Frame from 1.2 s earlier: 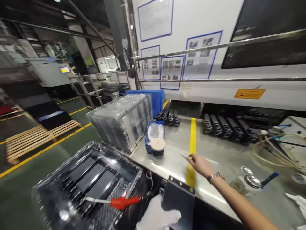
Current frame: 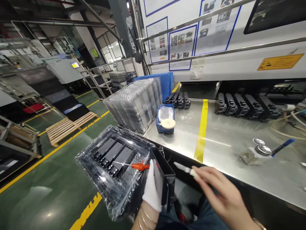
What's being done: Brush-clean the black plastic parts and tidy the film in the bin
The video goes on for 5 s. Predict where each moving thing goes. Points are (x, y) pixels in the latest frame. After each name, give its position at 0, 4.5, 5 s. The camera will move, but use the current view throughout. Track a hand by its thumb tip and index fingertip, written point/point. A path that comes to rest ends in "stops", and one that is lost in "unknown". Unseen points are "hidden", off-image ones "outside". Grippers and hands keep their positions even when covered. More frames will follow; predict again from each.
small blade tool with white handle: (186, 170) (181, 176) (181, 174)
right hand: (200, 178)/(193, 171) (193, 185)/(184, 177) (194, 180)/(184, 174)

